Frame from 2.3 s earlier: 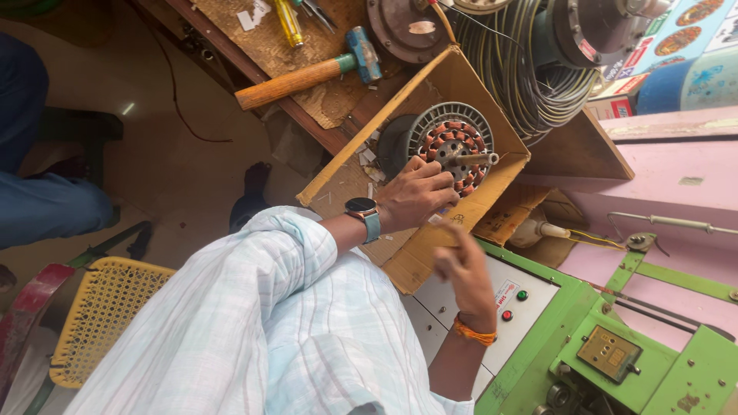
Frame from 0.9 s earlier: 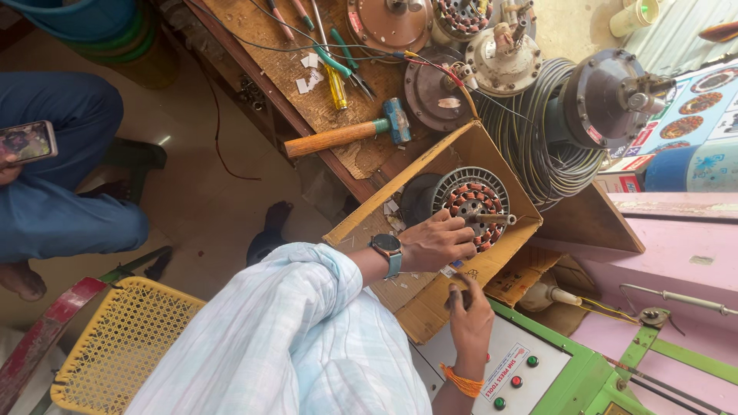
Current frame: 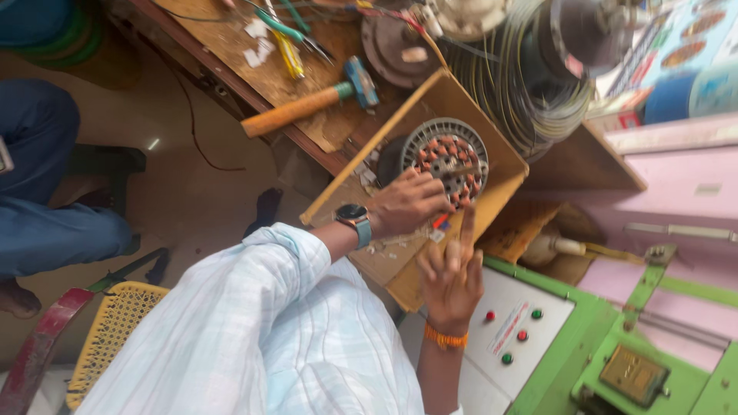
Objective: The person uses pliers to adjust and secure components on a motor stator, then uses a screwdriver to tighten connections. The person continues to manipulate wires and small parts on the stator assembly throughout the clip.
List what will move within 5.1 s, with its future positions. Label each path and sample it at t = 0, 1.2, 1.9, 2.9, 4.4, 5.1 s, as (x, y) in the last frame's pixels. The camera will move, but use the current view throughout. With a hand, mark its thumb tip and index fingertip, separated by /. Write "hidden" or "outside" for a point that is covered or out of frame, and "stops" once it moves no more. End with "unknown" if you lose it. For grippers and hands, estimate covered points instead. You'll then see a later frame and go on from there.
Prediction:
left hand: (440, 212)/(446, 207) (439, 210)/(436, 203) (403, 166)/(401, 162) (470, 173)/(467, 167) (443, 218)/(444, 220) (437, 225)/(433, 219)
right hand: (477, 256)/(465, 215) (466, 209)/(467, 208) (452, 181)/(456, 175) (446, 186)/(458, 178) (447, 228)/(483, 202) (444, 234)/(444, 228)

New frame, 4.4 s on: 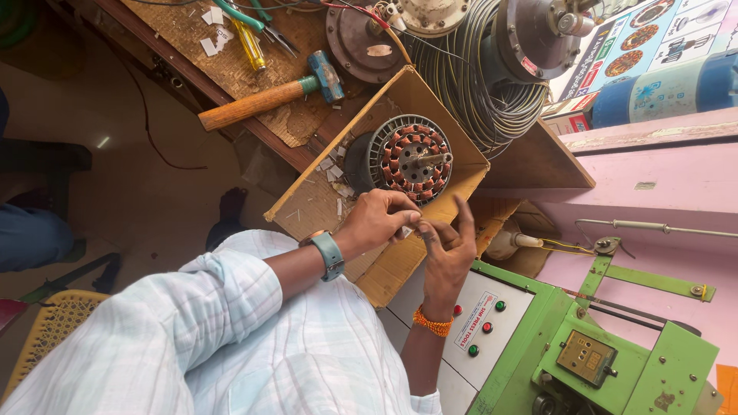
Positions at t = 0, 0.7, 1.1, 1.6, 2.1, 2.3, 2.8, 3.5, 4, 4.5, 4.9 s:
left hand: (418, 214)/(419, 216) (412, 220)/(408, 215) (414, 222)/(408, 215) (398, 196)/(389, 200) (413, 229)/(403, 230) (414, 223)/(404, 225) (389, 181)/(382, 180) (415, 197)/(428, 189) (419, 195)/(447, 177) (418, 198)/(430, 183) (413, 198)/(426, 183)
right hand: (422, 223)/(456, 198) (419, 230)/(419, 224) (426, 230)/(424, 228) (410, 229)/(410, 228) (415, 232)/(420, 223) (413, 235)/(419, 228) (457, 248)/(459, 247) (465, 258)/(464, 255) (447, 208)/(446, 215) (433, 201)/(434, 204) (433, 197)/(434, 201)

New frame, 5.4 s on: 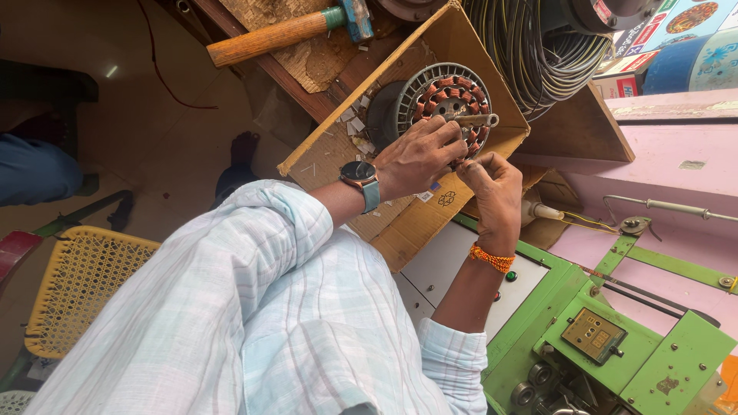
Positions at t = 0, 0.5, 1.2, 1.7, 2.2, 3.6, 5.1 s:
right hand: (469, 162)/(469, 166) (473, 158)/(466, 159) (475, 162)/(471, 167) (475, 158)/(471, 163) (471, 158)/(469, 161) (477, 192)/(483, 176) (435, 206)/(432, 197)

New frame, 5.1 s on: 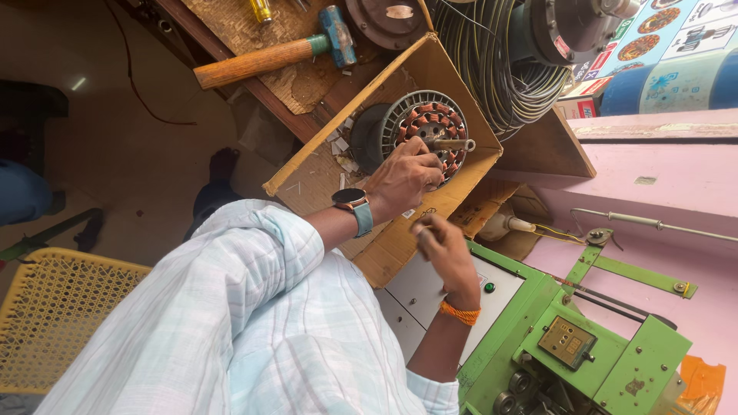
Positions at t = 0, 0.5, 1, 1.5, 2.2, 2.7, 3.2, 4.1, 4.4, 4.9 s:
copper-wound motor stator: (431, 138) (430, 136) (430, 138) (431, 139) (428, 138) (430, 139) (430, 139) (429, 148) (431, 149) (429, 155)
left hand: (434, 179)/(434, 185) (433, 183)/(434, 183) (428, 181)/(433, 182) (431, 182)/(432, 185) (434, 184)/(433, 183) (429, 185)/(429, 185) (433, 191)/(436, 175) (409, 149)/(429, 139) (408, 154)/(427, 149) (401, 161)/(411, 158)
right hand: (419, 226)/(416, 217) (426, 227)/(422, 203) (441, 217)/(445, 187) (481, 218)/(469, 187) (435, 188)/(443, 178) (445, 197)/(444, 200) (514, 322)/(514, 317) (554, 313)/(541, 312) (547, 312)/(537, 307) (545, 315)/(535, 311)

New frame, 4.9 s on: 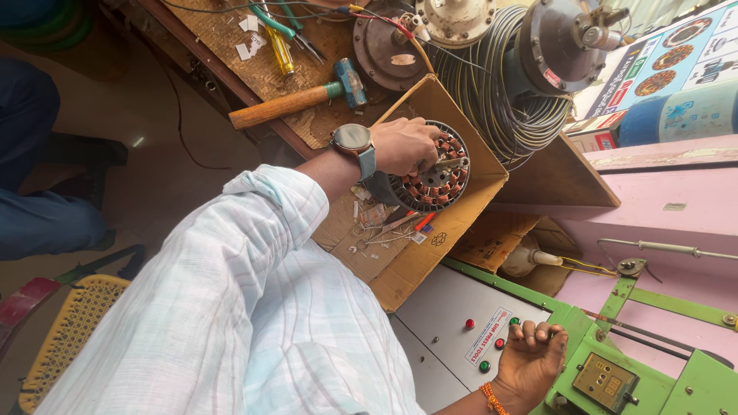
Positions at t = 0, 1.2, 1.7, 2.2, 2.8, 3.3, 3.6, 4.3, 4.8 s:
thin white insulation sleeve: (392, 239) (392, 239) (392, 239) (392, 239) (392, 239) (392, 239) (377, 240) (512, 210) (554, 213)
left hand: (409, 177)/(419, 174) (427, 156)/(438, 142) (402, 161)/(394, 155) (364, 230)/(371, 228) (357, 229)/(354, 226) (358, 224)/(350, 221) (356, 229)/(346, 226) (382, 264)/(387, 255) (410, 243)/(415, 236)
right hand: (567, 335)/(555, 331) (532, 317)/(525, 314) (503, 278)/(498, 277) (448, 185)/(451, 171) (510, 205)/(507, 202) (385, 245)/(389, 232) (382, 242)/(386, 230) (545, 225)/(546, 225) (614, 230)/(612, 227)

